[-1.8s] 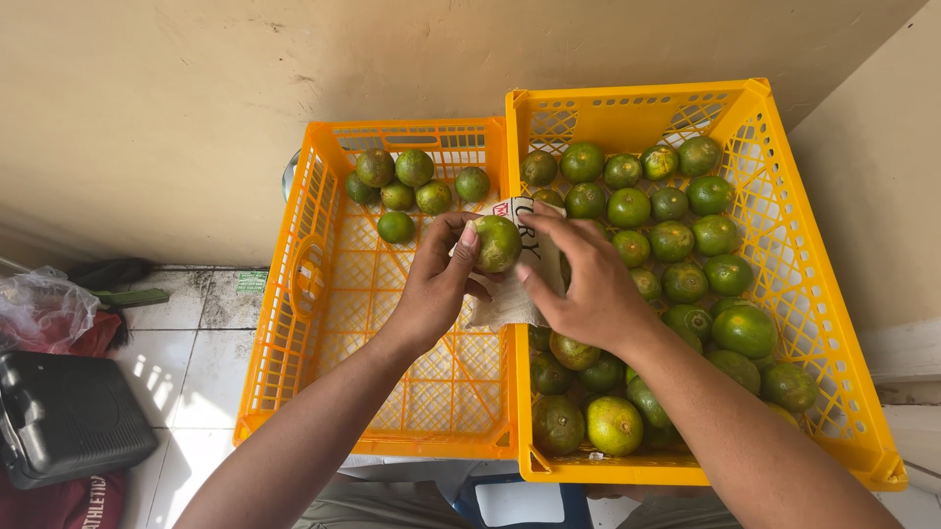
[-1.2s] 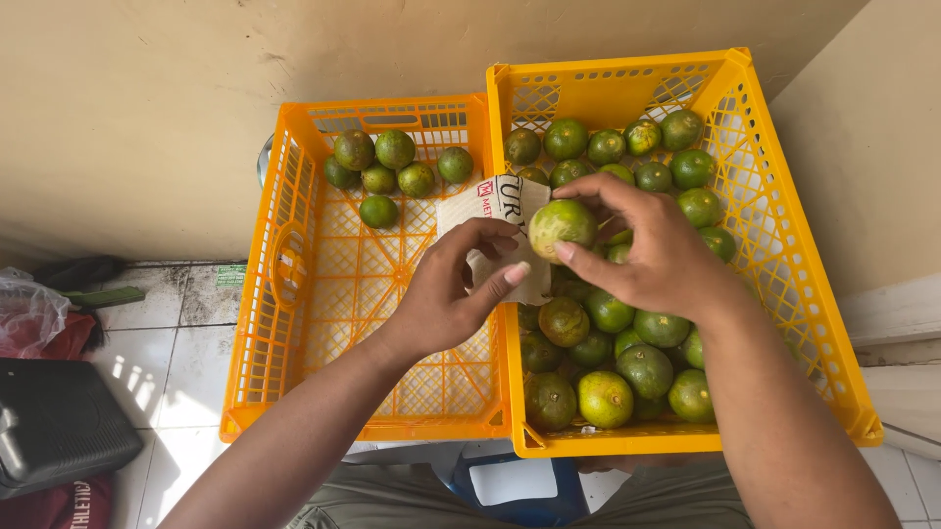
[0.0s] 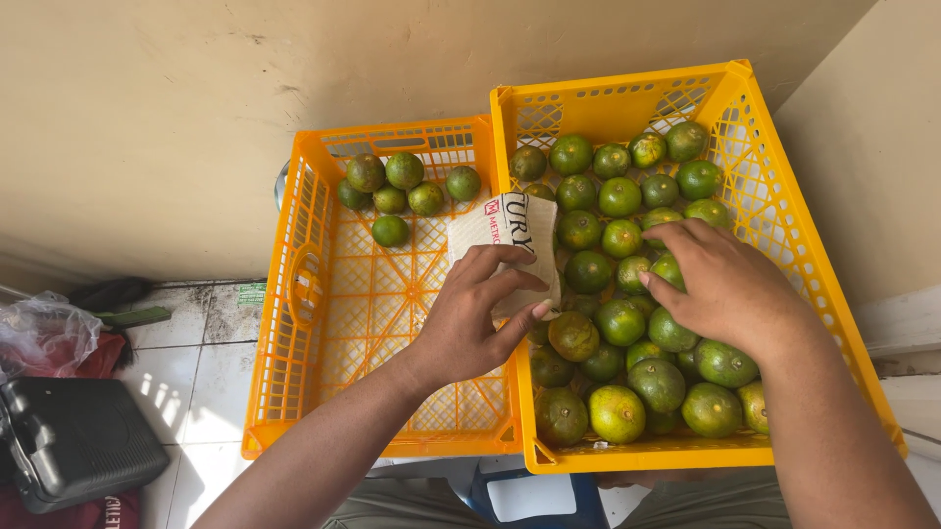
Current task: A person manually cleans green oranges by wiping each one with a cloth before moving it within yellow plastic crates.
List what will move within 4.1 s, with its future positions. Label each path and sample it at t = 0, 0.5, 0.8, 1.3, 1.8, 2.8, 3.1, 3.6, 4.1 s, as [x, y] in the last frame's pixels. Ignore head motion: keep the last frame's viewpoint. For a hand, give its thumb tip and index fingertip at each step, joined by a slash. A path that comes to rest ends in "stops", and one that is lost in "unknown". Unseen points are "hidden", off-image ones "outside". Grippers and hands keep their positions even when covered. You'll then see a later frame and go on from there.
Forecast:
white printed cloth: [507, 238] [507, 238] [507, 238] [497, 256] [531, 235] [484, 245] [515, 257] [495, 260] [500, 248]
green orange: [390, 231] [390, 231] [390, 231] [399, 232] [453, 230] [470, 243] [490, 231] [475, 231] [479, 229]
left hand: [546, 307]/[543, 288] [406, 229]/[401, 210] [398, 257]/[387, 214] [423, 245]/[394, 222] [432, 209]/[477, 235] [450, 227]/[484, 234] [501, 259]/[500, 215] [493, 255]/[489, 213] [478, 238]/[488, 193]
right hand: [644, 279]/[650, 237] [441, 250]/[431, 212] [458, 275]/[457, 246] [471, 341]/[462, 228] [533, 234]/[537, 191] [493, 265]/[468, 215] [528, 232]/[497, 188] [504, 254]/[490, 196] [504, 255]/[487, 199]

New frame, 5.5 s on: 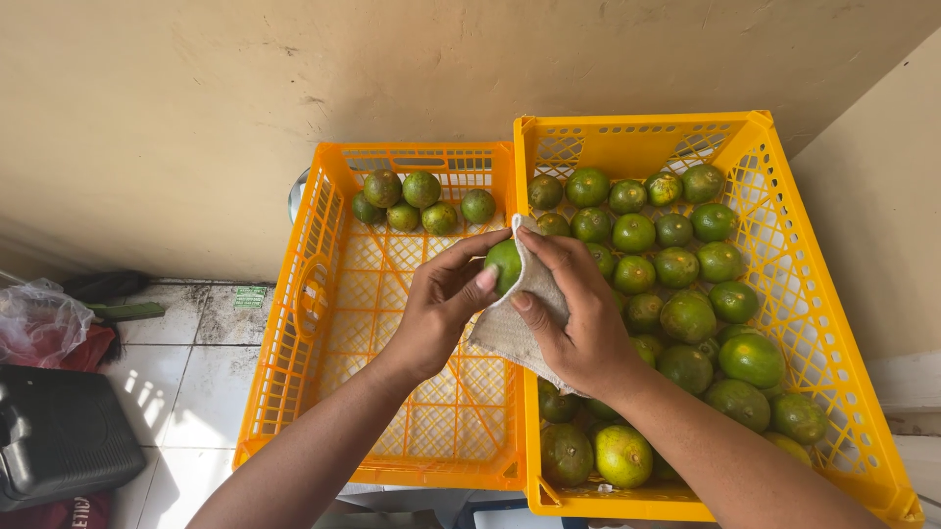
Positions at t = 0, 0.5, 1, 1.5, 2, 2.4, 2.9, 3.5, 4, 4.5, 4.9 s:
green orange: [504, 264] [492, 286] [489, 277] [507, 264] [509, 279] [508, 272] [501, 266] [499, 282] [502, 274] [508, 275] [495, 279]
left hand: [499, 270]/[511, 238] [472, 254]/[487, 265] [462, 248]/[485, 256] [477, 255]/[490, 239] [487, 256]/[527, 245] [503, 277]/[505, 260] [501, 273]/[508, 239] [480, 255]/[503, 251] [489, 259]/[504, 243] [510, 286]/[523, 257] [499, 268]/[493, 263]
right hand: [517, 290]/[516, 223] [499, 318]/[493, 257] [503, 315]/[494, 256] [523, 294]/[526, 220] [529, 301]/[529, 223] [528, 292]/[520, 220] [516, 296]/[501, 234] [506, 308]/[495, 244] [514, 299]/[504, 229] [535, 288]/[517, 228] [503, 313]/[504, 235]

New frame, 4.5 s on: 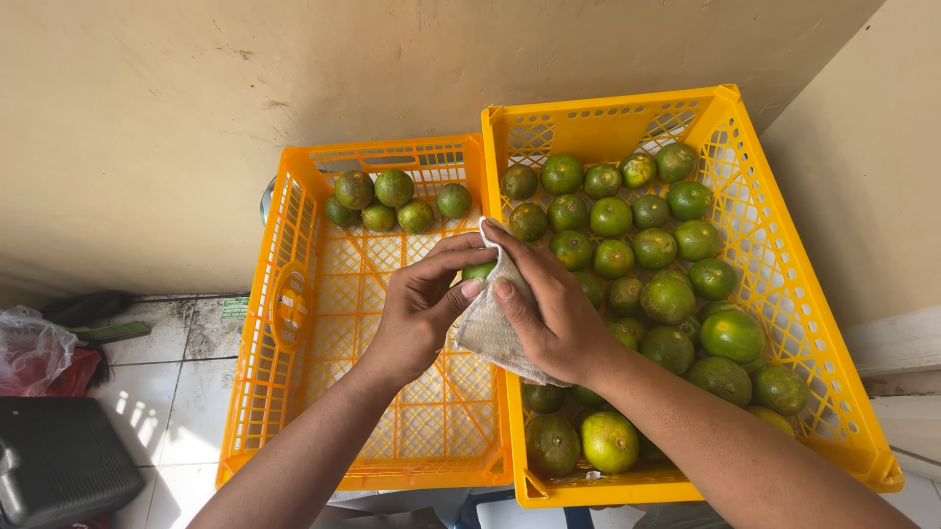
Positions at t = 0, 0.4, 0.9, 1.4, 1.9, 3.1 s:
left hand: [481, 281]/[493, 250] [471, 264]/[466, 258] [445, 251]/[476, 242] [455, 260]/[463, 228] [479, 286]/[492, 243] [479, 278]/[482, 257]
right hand: [502, 282]/[482, 222] [473, 309]/[468, 230] [485, 297]/[474, 224] [482, 300]/[478, 221] [495, 294]/[489, 213] [496, 288]/[490, 210]

